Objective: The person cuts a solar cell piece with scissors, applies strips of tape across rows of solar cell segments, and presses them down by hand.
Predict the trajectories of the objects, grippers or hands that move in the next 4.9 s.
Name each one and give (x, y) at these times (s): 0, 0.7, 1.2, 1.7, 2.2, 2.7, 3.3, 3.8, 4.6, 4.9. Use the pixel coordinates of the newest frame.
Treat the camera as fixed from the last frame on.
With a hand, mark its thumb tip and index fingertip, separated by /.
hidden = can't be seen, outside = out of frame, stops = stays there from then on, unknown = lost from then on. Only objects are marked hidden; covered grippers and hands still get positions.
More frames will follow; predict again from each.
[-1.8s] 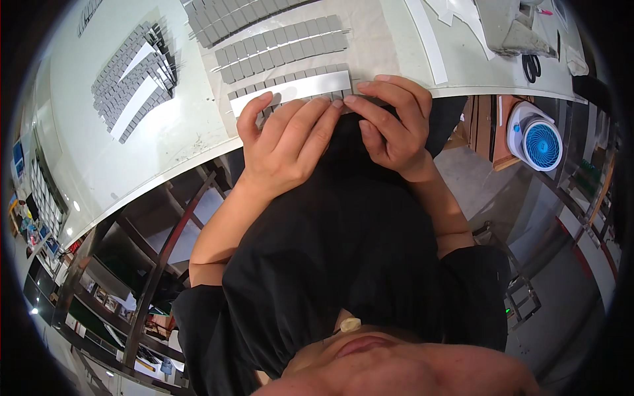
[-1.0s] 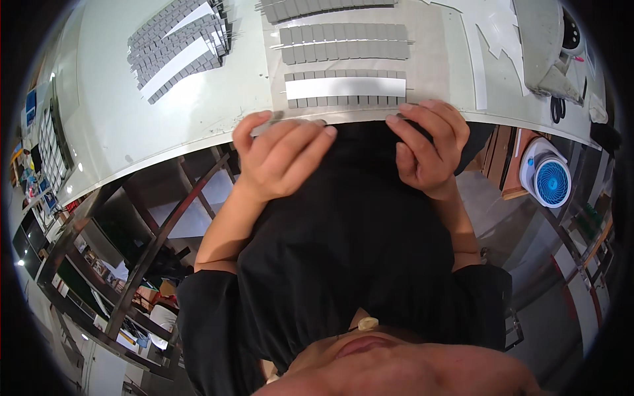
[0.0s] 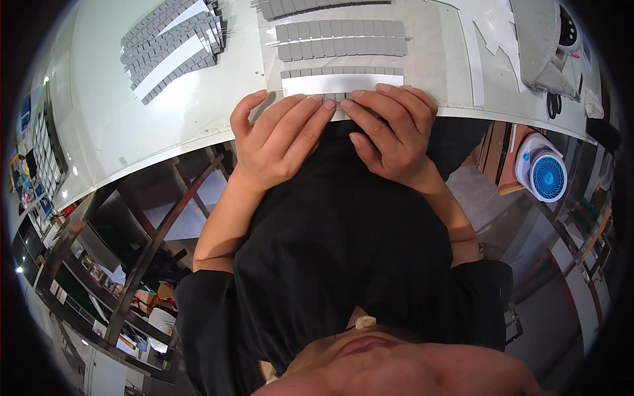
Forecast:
left hand: (315, 122)/(327, 104) (328, 122)/(341, 106) (334, 124)/(350, 111) (339, 120)/(352, 106) (334, 144)/(344, 145) (310, 148)/(317, 147) (316, 146)/(327, 148) (529, 90)/(554, 104) (549, 105)/(550, 103) (438, 87)/(463, 81)

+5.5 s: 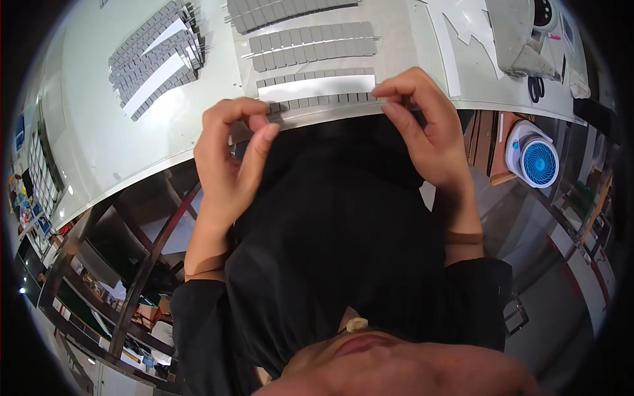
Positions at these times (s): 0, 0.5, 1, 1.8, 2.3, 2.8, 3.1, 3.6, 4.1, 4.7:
gray cell row with white strip: (316, 87) (316, 87) (316, 87) (316, 87) (320, 88) (206, 100) (148, 95) stops
left hand: (273, 128)/(257, 107) (274, 110)/(246, 84) (270, 107)/(255, 89) (288, 131)/(293, 120) (326, 115)/(317, 76) (221, 113)/(185, 91) (170, 101)/(121, 75) (225, 106)/(213, 93) (249, 64)/(242, 59) (243, 59)/(240, 55)
right hand: (382, 109)/(378, 97) (368, 94)/(368, 75) (368, 93)/(368, 77) (379, 115)/(371, 97) (399, 102)/(391, 90) (407, 103)/(400, 90) (384, 102)/(377, 87) (387, 56)/(385, 45) (382, 37)/(389, 36) (383, 37)/(391, 39)

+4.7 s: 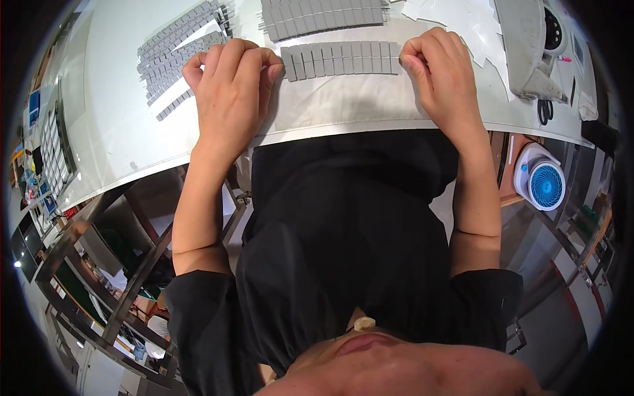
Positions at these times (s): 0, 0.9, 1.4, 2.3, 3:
gray segmented cell row: (340, 58) (344, 91) (338, 101) stops
left hand: (272, 67)/(270, 62) (273, 94)/(270, 91) (283, 139)/(292, 115) (302, 143)/(311, 116) (302, 143)/(313, 115)
right hand: (404, 57)/(410, 59) (411, 84)/(419, 85) (366, 139)/(354, 123) (336, 144)/(329, 121) (339, 146)/(332, 122)

